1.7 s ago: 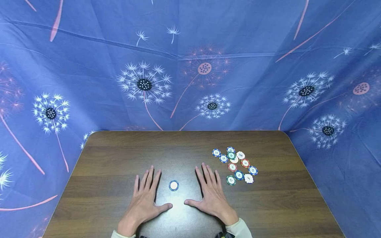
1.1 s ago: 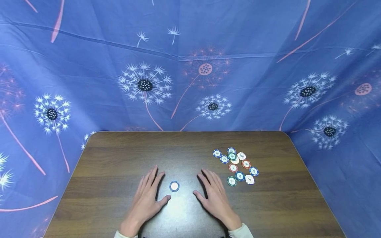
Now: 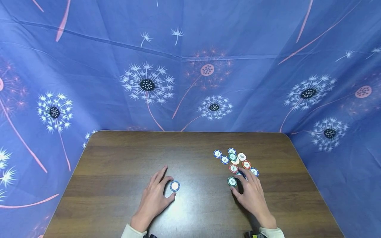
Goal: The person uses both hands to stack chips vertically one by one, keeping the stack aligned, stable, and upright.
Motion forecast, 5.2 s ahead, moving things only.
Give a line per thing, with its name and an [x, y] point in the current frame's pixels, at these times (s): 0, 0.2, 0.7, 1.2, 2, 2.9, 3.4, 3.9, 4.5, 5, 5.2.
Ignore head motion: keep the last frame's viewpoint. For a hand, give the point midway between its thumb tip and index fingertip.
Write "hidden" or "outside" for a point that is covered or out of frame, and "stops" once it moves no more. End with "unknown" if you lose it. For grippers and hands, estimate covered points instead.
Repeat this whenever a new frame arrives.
blue poker chip: [175, 186] [175, 186] [175, 186] [175, 186] [175, 186] [175, 186] [176, 184] [178, 177] [179, 171] stops
green poker chip: [232, 181] [232, 181] [232, 181] [232, 180] [214, 182] [187, 185] [182, 181] [184, 174] [184, 170] stops
left hand: [176, 189] [177, 189] [177, 189] [176, 189] [177, 189] [176, 189] [177, 186] [179, 180] [182, 173] stops
right hand: [238, 184] [238, 184] [237, 183] [237, 183] [218, 184] [191, 188] [186, 184] [187, 177] [187, 172] [188, 169] [191, 169]

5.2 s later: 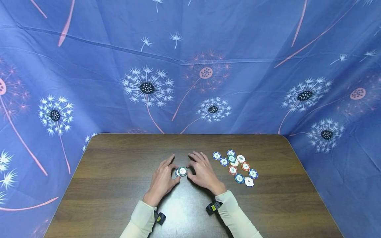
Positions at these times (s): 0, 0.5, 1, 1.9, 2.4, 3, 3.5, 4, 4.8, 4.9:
green poker chip: [232, 159] [232, 159] [232, 159] [232, 159] [232, 159] [232, 159] [231, 159] [231, 159] [212, 168] [208, 169]
right hand: [190, 171] [190, 173] [188, 174] [195, 176] [228, 169] [239, 160] [238, 161] [238, 162] [218, 170] [215, 172]

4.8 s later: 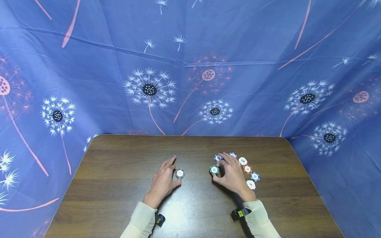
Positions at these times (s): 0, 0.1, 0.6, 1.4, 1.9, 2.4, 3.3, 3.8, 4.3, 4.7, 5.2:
green poker chip: [214, 170] [210, 171] [195, 173] [184, 172] [182, 173] stops
right hand: [220, 172] [217, 174] [201, 177] [188, 176] [191, 172] [191, 174] [189, 175] [201, 178] [221, 184] [236, 187] [246, 183]

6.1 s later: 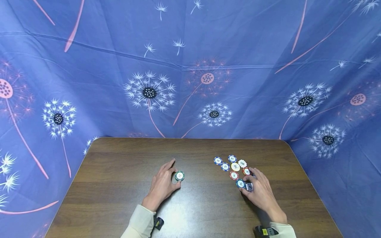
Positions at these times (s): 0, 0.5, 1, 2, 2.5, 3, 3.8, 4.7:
blue poker chip: [240, 183] [240, 184] [240, 184] [230, 186] [218, 185] [206, 183] [187, 177] [181, 175]
right hand: [247, 188] [247, 188] [247, 188] [237, 190] [225, 188] [212, 187] [192, 180] [189, 174]

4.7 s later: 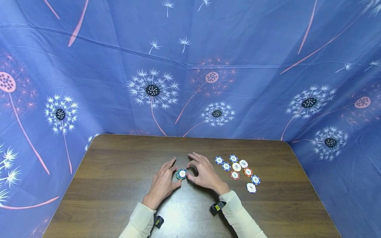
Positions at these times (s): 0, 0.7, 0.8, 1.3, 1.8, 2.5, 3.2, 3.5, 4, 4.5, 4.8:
right hand: [191, 173] [191, 175] [191, 175] [190, 176] [199, 182] [225, 190] [242, 179] stops

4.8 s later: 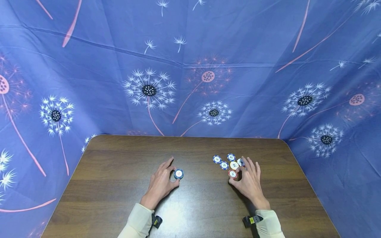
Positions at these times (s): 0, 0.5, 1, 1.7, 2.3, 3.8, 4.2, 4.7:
red poker chip: [233, 174] [233, 176] [233, 180] [224, 187] [212, 185] [183, 174] [180, 173] [179, 173]
right hand: [239, 178] [240, 180] [240, 184] [231, 190] [218, 189] [189, 176] [185, 175] [188, 171]

